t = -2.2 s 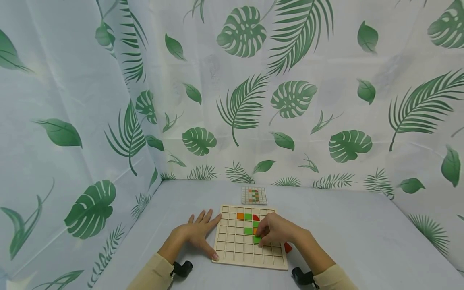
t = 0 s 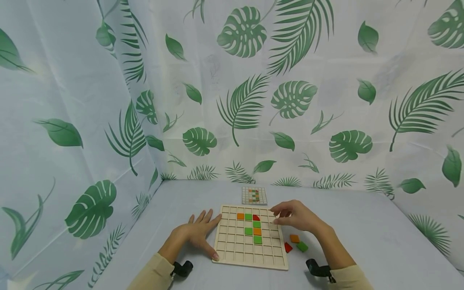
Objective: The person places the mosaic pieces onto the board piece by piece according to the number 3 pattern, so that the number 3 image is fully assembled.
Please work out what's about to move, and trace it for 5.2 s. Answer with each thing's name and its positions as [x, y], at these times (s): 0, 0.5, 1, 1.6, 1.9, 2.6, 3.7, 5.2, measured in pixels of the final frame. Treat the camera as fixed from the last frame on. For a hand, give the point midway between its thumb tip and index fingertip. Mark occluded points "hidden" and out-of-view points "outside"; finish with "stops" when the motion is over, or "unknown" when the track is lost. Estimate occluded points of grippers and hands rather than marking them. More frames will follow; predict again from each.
red quarter-circle tile: [288, 247] [288, 247] [288, 247] [288, 247] [287, 248] [287, 245] [284, 224] [271, 220]
right hand: [280, 216] [288, 215] [293, 224] [294, 240] [294, 243] [295, 243] [287, 223] [278, 217]

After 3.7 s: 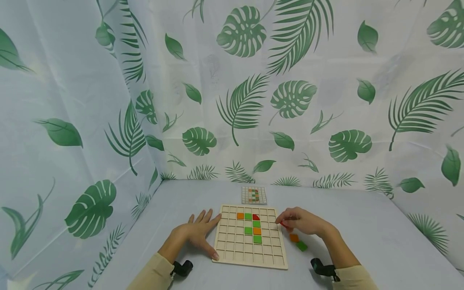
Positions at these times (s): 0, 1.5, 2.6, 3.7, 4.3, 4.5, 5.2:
red quarter-circle tile: [283, 223] [271, 219] [261, 231] [257, 246] stops
right hand: [286, 222] [278, 217] [267, 228] [264, 243] [265, 246] stops

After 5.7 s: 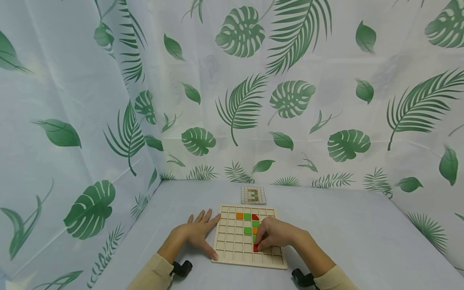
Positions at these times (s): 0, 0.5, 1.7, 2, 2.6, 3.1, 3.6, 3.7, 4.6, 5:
green square tile: [301, 246] [301, 246] [301, 246] [301, 246] [301, 246] [299, 246] [300, 244] [300, 244] [301, 245] [293, 232]
right hand: [263, 246] [263, 246] [287, 213] [293, 215] [303, 233] [306, 242] [307, 245] [307, 245] [308, 244] [300, 230]

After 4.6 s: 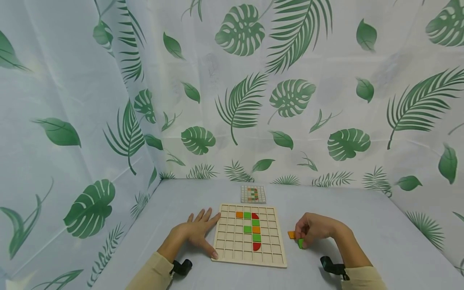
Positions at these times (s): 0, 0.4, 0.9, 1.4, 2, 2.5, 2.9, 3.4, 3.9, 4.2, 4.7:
green square tile: [301, 243] [293, 231] [282, 212] [269, 214] [249, 230] [248, 239] [248, 242] [247, 245] stops
right hand: [308, 243] [300, 229] [289, 210] [274, 211] [255, 227] [255, 235] [254, 237] [254, 241] [254, 244] [254, 245] [257, 227]

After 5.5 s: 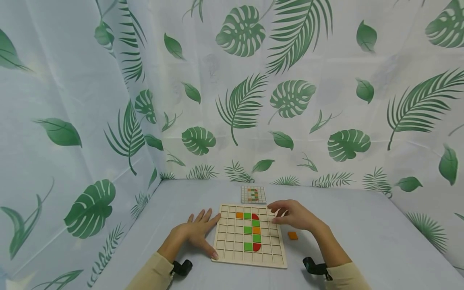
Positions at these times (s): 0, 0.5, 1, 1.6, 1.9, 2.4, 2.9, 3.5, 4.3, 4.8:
orange square tile: [293, 235] [293, 235] [293, 235] [292, 236] [289, 230] [280, 217] [266, 213] [248, 216] [240, 229] [239, 237]
right hand: [277, 214] [286, 220] [294, 229] [300, 236] [297, 231] [285, 216] [271, 211] [253, 214] [246, 226] [245, 235]

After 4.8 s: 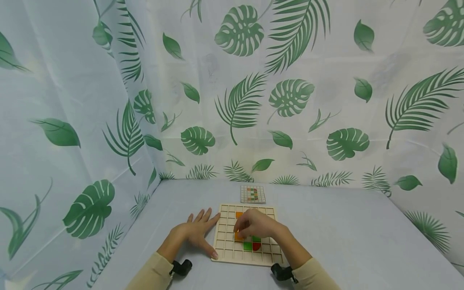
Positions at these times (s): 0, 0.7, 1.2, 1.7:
right hand: [244, 234] [245, 242] [245, 244] unknown

